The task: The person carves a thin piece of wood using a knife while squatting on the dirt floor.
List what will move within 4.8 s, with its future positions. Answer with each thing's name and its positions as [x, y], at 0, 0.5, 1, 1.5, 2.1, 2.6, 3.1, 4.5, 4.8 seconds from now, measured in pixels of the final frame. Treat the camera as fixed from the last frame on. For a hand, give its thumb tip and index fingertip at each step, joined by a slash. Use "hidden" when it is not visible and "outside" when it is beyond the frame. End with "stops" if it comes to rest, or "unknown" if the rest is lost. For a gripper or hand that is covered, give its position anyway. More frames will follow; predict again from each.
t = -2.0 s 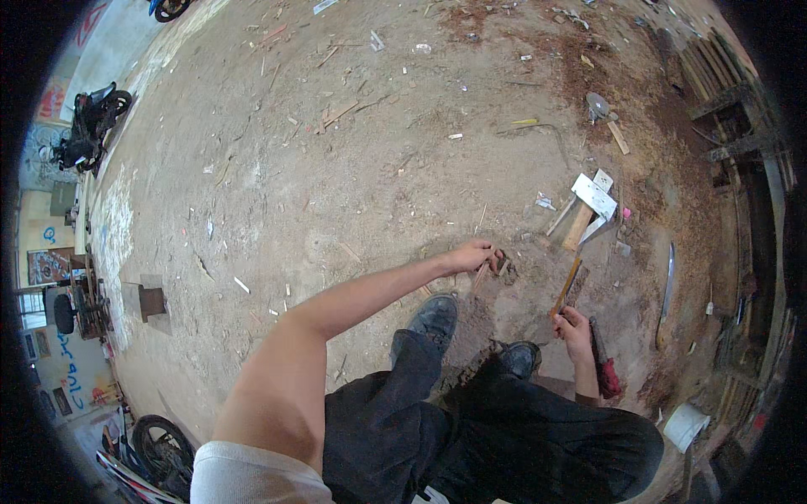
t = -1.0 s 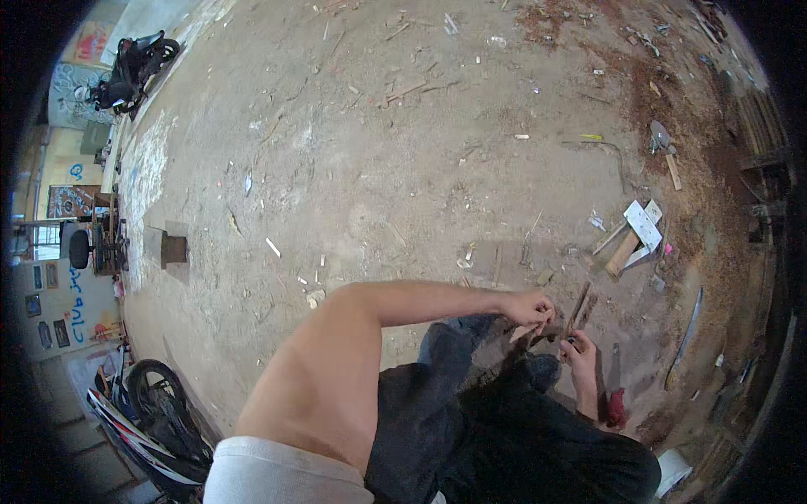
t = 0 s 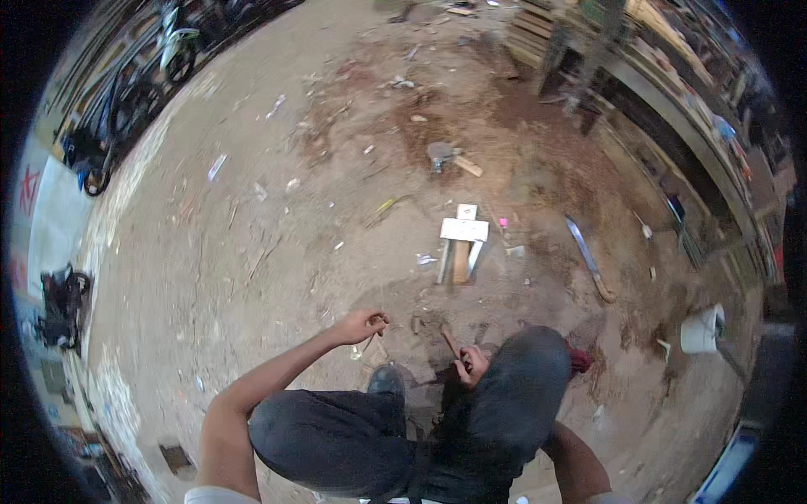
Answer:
short flat wood piece: [371, 339] [384, 342] [398, 344] [410, 346] [406, 346] [400, 347] [400, 347] hidden hidden
left hand: [386, 327]/[386, 323] [397, 317]/[400, 321] [408, 349]/[393, 346] [397, 347]/[397, 339] [395, 348]/[399, 340] [393, 349]/[395, 340] [394, 349]/[396, 340] [394, 330]/[401, 330] [395, 344]/[404, 333]
right hand: [456, 364]/[461, 351] [498, 407]/[483, 397] unknown

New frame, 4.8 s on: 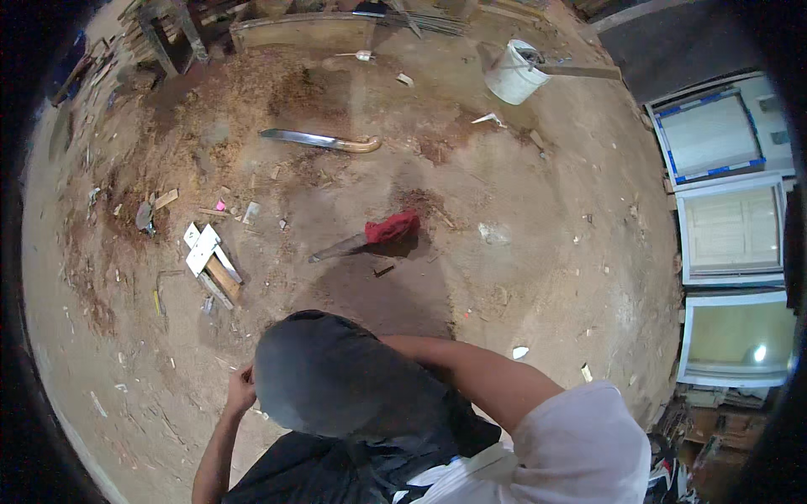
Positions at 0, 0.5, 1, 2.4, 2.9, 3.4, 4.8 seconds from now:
short flat wood piece: hidden [275, 372] [289, 365] hidden hidden [293, 358] [288, 409]
left hand: [266, 378]/[263, 362] [271, 380]/[264, 368] [276, 379]/[269, 366] [273, 397]/[263, 377] [270, 378]/[268, 370] [288, 361]/[286, 351] [165, 426]/[161, 424]
right hand: [361, 357]/[352, 363] [363, 356]/[353, 355] [358, 356]/[348, 357] [365, 352]/[356, 354] [378, 358]/[371, 355] [332, 348]/[329, 339] [299, 343]/[306, 341]

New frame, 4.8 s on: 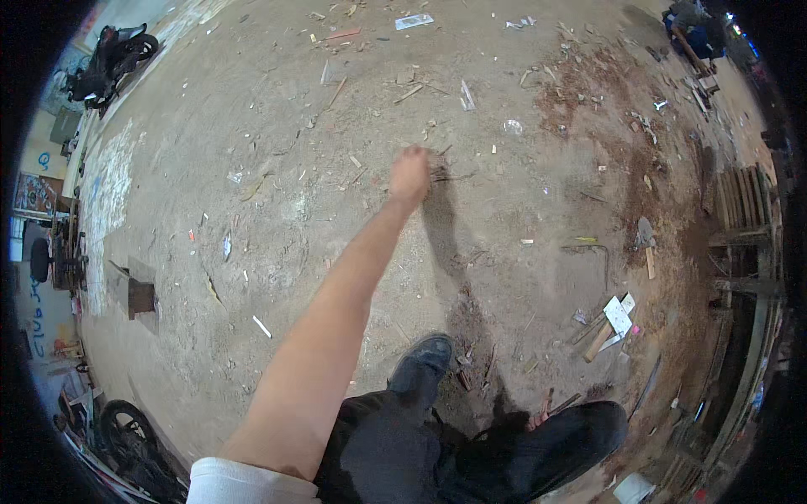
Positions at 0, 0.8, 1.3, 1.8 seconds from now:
brown stick-like carving knife: [562, 406] [561, 450] [538, 412] [608, 382]
thin reddish wood strip: hidden [498, 183] [601, 227] [588, 339]
left hand: [427, 165]/[428, 156] [500, 183]/[503, 174] [586, 244]/[594, 229] [573, 340]/[578, 334]
right hand: [531, 401]/[526, 403] [528, 433]/[523, 433] [539, 427]/[535, 426] [602, 410]/[607, 407]

